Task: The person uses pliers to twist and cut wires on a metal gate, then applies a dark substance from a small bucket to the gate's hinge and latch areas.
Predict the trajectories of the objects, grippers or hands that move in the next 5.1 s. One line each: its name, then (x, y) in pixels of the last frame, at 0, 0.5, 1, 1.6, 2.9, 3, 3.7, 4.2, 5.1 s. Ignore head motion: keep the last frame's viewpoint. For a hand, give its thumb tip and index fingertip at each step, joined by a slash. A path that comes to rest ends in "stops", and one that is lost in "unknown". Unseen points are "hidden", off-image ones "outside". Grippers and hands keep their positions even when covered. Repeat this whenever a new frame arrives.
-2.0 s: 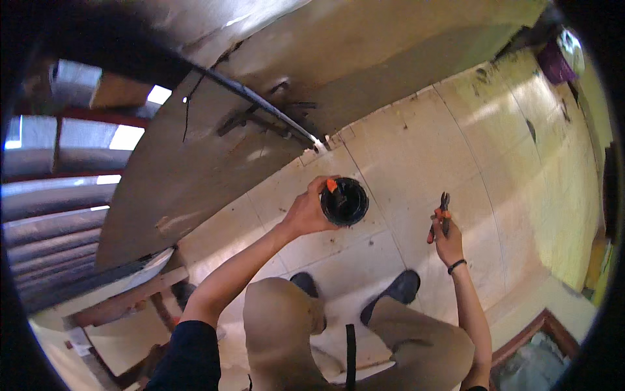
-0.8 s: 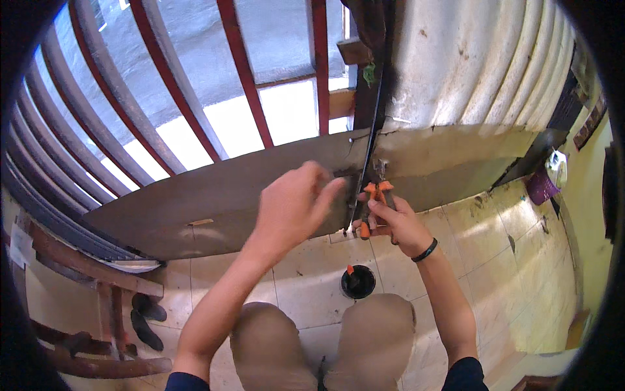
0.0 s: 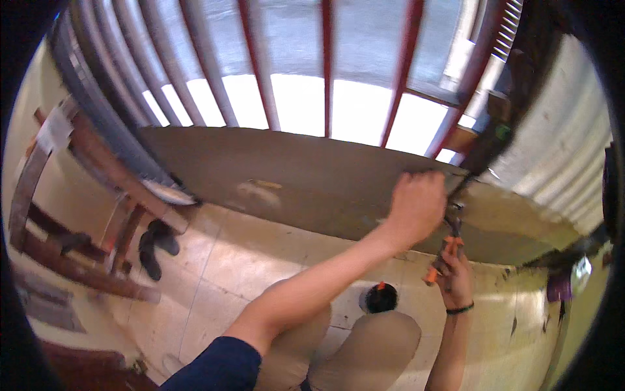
orange-handled cutting pliers: (452, 241) (453, 228) (452, 198) (456, 200) (459, 202) (460, 203) (454, 200) (439, 190) (446, 294)
thin piece of wire: (448, 179) (449, 180) hidden hidden (451, 178) (452, 178) (450, 178) (428, 168) (474, 264)
left hand: (439, 193)/(435, 190) (441, 193)/(439, 193) (440, 195)/(438, 195) (444, 198)/(442, 197) (447, 196)/(445, 195) (447, 197)/(445, 196) (427, 203)/(416, 206) (417, 210)/(411, 206) (418, 207)/(410, 206)
right hand: (447, 252)/(444, 243) (448, 242)/(446, 242) (441, 214)/(451, 207) (450, 211)/(470, 206) (452, 212)/(463, 210) (449, 212)/(456, 209) (448, 200)/(460, 190) (441, 192)/(454, 180) (436, 299)/(438, 296)

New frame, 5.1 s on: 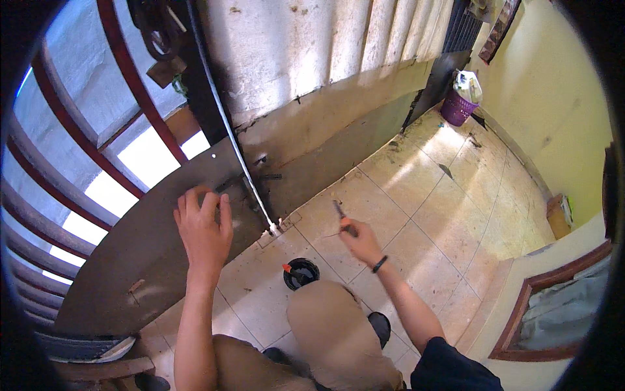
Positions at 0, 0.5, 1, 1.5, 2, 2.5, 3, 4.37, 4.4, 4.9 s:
orange-handled cutting pliers: (345, 220) (425, 237) (411, 260) (378, 241) (367, 230) (343, 218) (276, 219) (262, 214) (263, 214) (261, 219)
thin piece of wire: (328, 186) (377, 198) hidden hidden hidden hidden hidden hidden hidden hidden
left hand: (222, 198)/(216, 204) (375, 204)/(370, 197) (306, 258)/(302, 237) (219, 357)/(221, 344) (206, 365)/(209, 349) (213, 345)/(201, 335) (223, 342)/(206, 327) (248, 215)/(246, 214) stops
right hand: (340, 233)/(341, 227) (415, 238)/(418, 235) (407, 261)/(402, 259) (375, 243)/(367, 242) (363, 235)/(355, 229) (339, 224)/(331, 212) (279, 229)/(275, 220) (257, 237)/(261, 225) (256, 236)/(260, 224) (243, 237)/(250, 222)

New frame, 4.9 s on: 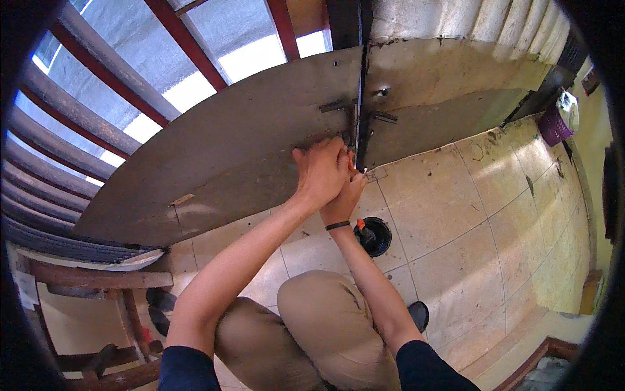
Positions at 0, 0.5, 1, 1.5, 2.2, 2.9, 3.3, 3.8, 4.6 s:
orange-handled cutting pliers: (351, 161) (352, 157) (345, 177) (336, 200) (350, 182) (344, 159) hidden hidden (341, 144)
left hand: (342, 154)/(340, 155) (344, 153)/(340, 155) (344, 152)/(339, 153) (345, 145)/(342, 147) (348, 155)/(337, 158) (344, 156)/(333, 155) (345, 159)/(335, 159) (341, 157)/(328, 150) (331, 154)/(320, 146)
right hand: (324, 175)/(338, 161) (332, 177)/(350, 163) (321, 169)/(342, 156) (331, 175)/(323, 176) (344, 191)/(345, 184) (327, 173)/(336, 166) (324, 171)/(337, 158) (321, 159)/(333, 149) (330, 153)/(316, 143)

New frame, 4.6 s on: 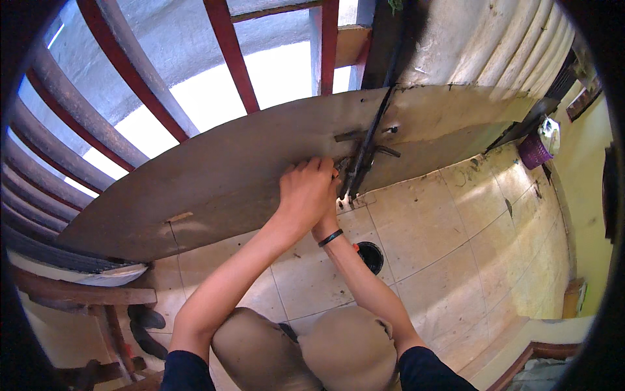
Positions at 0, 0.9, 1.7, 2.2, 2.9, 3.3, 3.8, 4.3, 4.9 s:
orange-handled cutting pliers: (340, 170) (356, 213) hidden hidden (424, 247) (471, 267) (330, 220) (213, 221) (201, 217)
thin piece of wire: (173, 232) (173, 232) hidden hidden hidden hidden hidden (184, 222) (187, 220)
left hand: (335, 181)/(324, 173) (336, 188)/(331, 171) (275, 256)/(268, 226) (229, 304)/(211, 281) (212, 312)/(194, 287) (199, 306)/(190, 287) (180, 227)/(191, 230) (190, 224)/(199, 235) (193, 223)/(202, 234)
right hand: (329, 179)/(315, 168) (339, 228)/(344, 213) unknown

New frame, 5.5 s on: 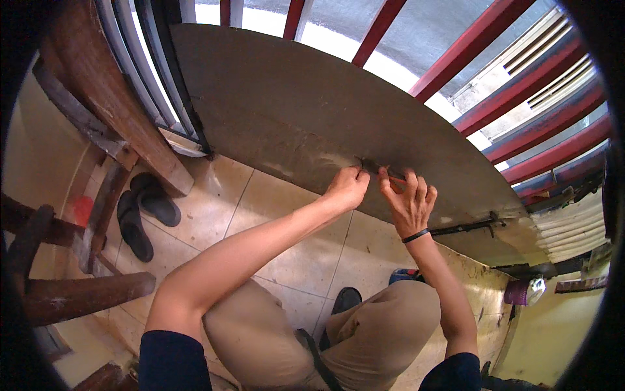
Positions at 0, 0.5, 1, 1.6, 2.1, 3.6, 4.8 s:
orange-handled cutting pliers: (384, 172) (379, 178) (367, 198) (366, 185) (355, 185) (330, 202) (340, 181)
thin piece of wire: (362, 165) (358, 166) (356, 166) (358, 168) (352, 167) (351, 166) (344, 163)
left hand: (365, 172)/(361, 182) (362, 172)/(357, 184) (354, 171)/(351, 178) (357, 172)/(351, 186) (354, 173)/(352, 185) (357, 170)/(339, 179) (346, 170)/(331, 175)
right hand: (398, 185)/(383, 171) (383, 188)/(399, 179) (357, 210)/(377, 205) (350, 195)/(367, 187) (335, 191)/(351, 185) (323, 191)/(317, 197) (330, 194)/(338, 202)

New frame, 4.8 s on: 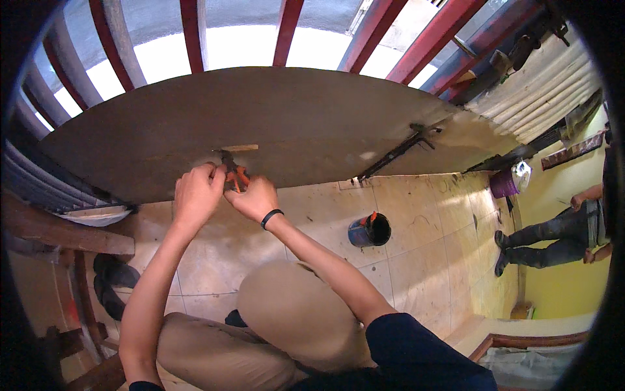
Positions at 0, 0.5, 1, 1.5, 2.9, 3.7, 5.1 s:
orange-handled cutting pliers: (235, 175) (228, 176) (255, 176) (254, 162) (248, 171) (248, 192) (229, 157)
left hand: (222, 167)/(216, 178) (223, 169)/(217, 177) (227, 168)/(222, 176) (236, 167)/(232, 178) (221, 172)/(213, 181) (234, 173)/(229, 182) (236, 176)/(240, 175)
right hand: (231, 193)/(245, 195) (230, 195)/(237, 191) (251, 196)/(270, 190) (256, 175)/(276, 162) (240, 190)/(252, 185) (233, 201)/(239, 205) (244, 193)/(260, 182)

